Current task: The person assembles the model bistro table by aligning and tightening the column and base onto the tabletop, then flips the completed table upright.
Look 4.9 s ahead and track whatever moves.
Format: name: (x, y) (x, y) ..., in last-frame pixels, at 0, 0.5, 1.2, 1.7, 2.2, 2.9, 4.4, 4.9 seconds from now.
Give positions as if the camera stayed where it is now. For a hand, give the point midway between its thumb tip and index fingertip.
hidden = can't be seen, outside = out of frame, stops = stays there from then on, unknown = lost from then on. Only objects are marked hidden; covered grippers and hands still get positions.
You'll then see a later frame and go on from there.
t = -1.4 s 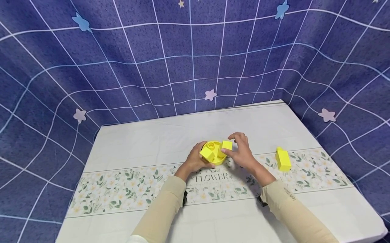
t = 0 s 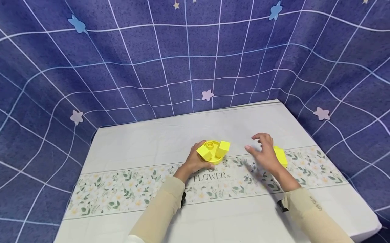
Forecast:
yellow square leg with threaded tip: (281, 157) (281, 157) (281, 157) (279, 155) (278, 154) (278, 150) (265, 143) (263, 143)
right hand: (245, 143) (256, 145) (273, 148) (279, 157) (276, 161) (277, 153) (264, 147) (262, 147)

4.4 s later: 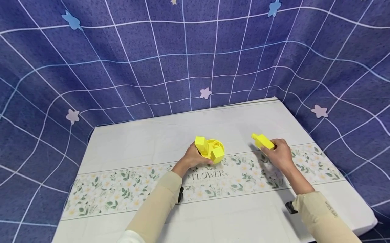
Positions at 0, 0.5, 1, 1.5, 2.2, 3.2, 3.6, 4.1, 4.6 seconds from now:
yellow square leg with threaded tip: (263, 142) (262, 141) (258, 141) (257, 140) (256, 141) (252, 138) (249, 137) stops
right hand: (262, 145) (261, 145) (258, 144) (257, 144) (256, 144) (252, 142) (248, 141) stops

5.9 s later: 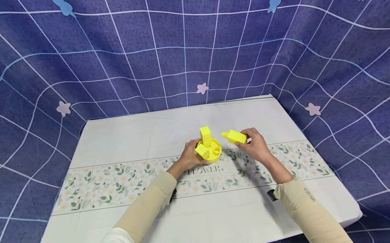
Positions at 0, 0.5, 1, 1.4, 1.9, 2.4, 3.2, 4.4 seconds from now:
yellow square leg with threaded tip: (236, 137) (229, 142) (224, 146) (221, 147) (217, 145) (217, 145) (219, 146) (215, 144)
right hand: (235, 139) (227, 143) (222, 147) (218, 148) (212, 145) (211, 145) (214, 145) (211, 142)

